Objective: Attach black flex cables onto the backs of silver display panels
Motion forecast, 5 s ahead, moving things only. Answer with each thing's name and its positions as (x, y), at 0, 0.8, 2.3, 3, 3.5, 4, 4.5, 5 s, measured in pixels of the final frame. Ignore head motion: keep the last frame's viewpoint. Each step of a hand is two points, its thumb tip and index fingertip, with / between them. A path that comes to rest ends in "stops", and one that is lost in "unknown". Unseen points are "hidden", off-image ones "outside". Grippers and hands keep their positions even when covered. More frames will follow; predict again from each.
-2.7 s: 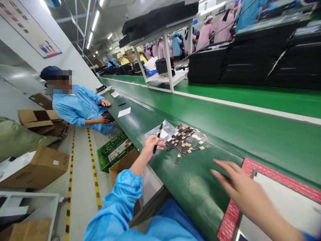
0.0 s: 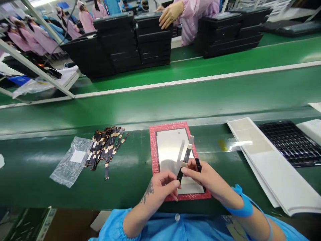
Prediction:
black flex cable: (185, 163) (180, 161) (175, 162) (173, 162) (172, 159) stops
black tweezers: (198, 165) (182, 175) (180, 178) (215, 162) (215, 165) (218, 160) (260, 151) (239, 141)
left hand: (180, 180)/(177, 185) (173, 192)/(175, 184) (170, 193)/(174, 187) (169, 195)/(174, 184) (130, 180)/(134, 173) (117, 168)/(120, 168) (220, 168)/(218, 151) (220, 167)/(219, 148)
right hand: (181, 168)/(190, 174) (177, 174)/(179, 180) (177, 177)/(178, 182) (200, 156)/(202, 159) (219, 149)/(208, 164) (209, 160)/(211, 155) (248, 147)/(247, 146) (230, 138)/(234, 139)

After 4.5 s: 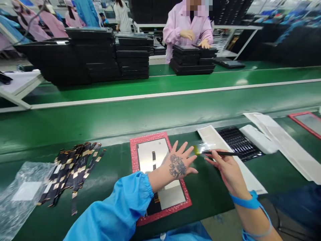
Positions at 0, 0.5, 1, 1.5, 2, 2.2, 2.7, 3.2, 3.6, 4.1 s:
black tweezers: (221, 153) (207, 146) (206, 145) (222, 155) (177, 195) (175, 195) (175, 193) (176, 193) (176, 194) (188, 192)
small yellow tape piece: (196, 150) (196, 150) (196, 150) (200, 153) (158, 202) (156, 201) (156, 200) stops
left hand: (196, 172)/(193, 157) (196, 172)/(193, 154) (195, 171)/(193, 155) (191, 171)/(191, 151) (148, 209)/(151, 195) (148, 208)/(151, 194) (148, 208)/(151, 195) (148, 208)/(152, 196) (152, 212)/(158, 201) (153, 212)/(158, 200)
right hand: (212, 151)/(212, 150) (200, 145)/(204, 145) (198, 144)/(201, 145) (214, 152)/(218, 153) (169, 195)/(177, 191) (168, 195)/(175, 191) (167, 193)/(174, 190) (167, 194)/(174, 192) (167, 194)/(174, 192) (176, 191)/(181, 188)

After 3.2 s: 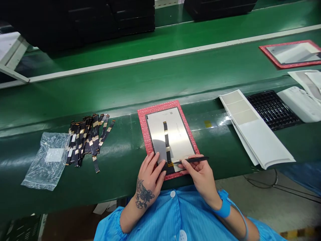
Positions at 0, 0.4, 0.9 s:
black tweezers: (192, 160) (192, 160) (205, 159)
left hand: (162, 171)/(165, 161) (166, 174)/(172, 166) (167, 174)/(172, 165)
right hand: (183, 161)/(188, 159) (183, 161)/(188, 159) (192, 158)/(197, 155)

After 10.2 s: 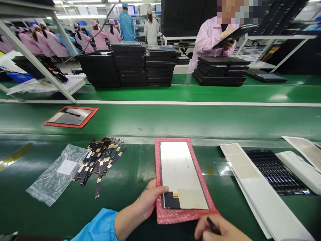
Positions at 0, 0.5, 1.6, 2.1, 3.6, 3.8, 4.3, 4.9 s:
silver display panel on red bubble wrap: (182, 176) (177, 181) stops
black flex cable: hidden hidden (100, 149) (185, 167) (174, 182) stops
black tweezers: (213, 226) (209, 169) (210, 170) (188, 177) (178, 195) stops
left hand: (171, 189)/(173, 180) (130, 186)/(130, 192) (104, 162)/(99, 165) (177, 185)/(177, 189) (166, 216)/(172, 211) stops
right hand: (202, 227)/(197, 233) (199, 164)/(199, 169) (199, 166)/(198, 172) (176, 178)/(178, 185) (174, 196)/(178, 203) stops

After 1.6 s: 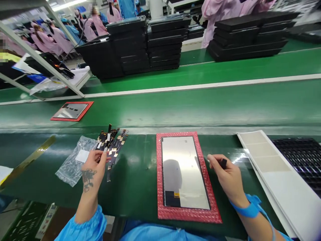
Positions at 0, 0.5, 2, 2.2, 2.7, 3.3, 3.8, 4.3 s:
black flex cable: (107, 141) (192, 158) (180, 171) stops
black tweezers: (221, 163) (194, 168) (184, 185) stops
left hand: (109, 153)/(107, 155) (182, 177)/(181, 180) (170, 203)/(177, 199) stops
right hand: (207, 158)/(207, 163) (180, 170)/(183, 176) (179, 186)/(183, 192) stops

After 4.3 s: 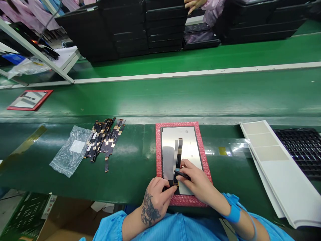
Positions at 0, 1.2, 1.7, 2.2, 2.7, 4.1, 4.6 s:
black tweezers: (183, 174) (182, 176) (261, 154) (256, 150) (254, 149) (199, 186) (200, 187)
small yellow tape piece: hidden (223, 151) (223, 151) (223, 151) (223, 151) (176, 184) (176, 184)
left hand: (169, 191)/(176, 187) (169, 195)/(176, 185) (173, 192)/(182, 185) (222, 171)/(221, 153) (221, 171)/(221, 154) (167, 187)/(172, 175) (166, 189)/(173, 182)
right hand: (178, 175)/(183, 182) (178, 177)/(181, 182) (255, 147)/(237, 151) (242, 147)/(240, 145) (240, 146)/(241, 147) (188, 183)/(193, 182) (189, 183)/(194, 183)

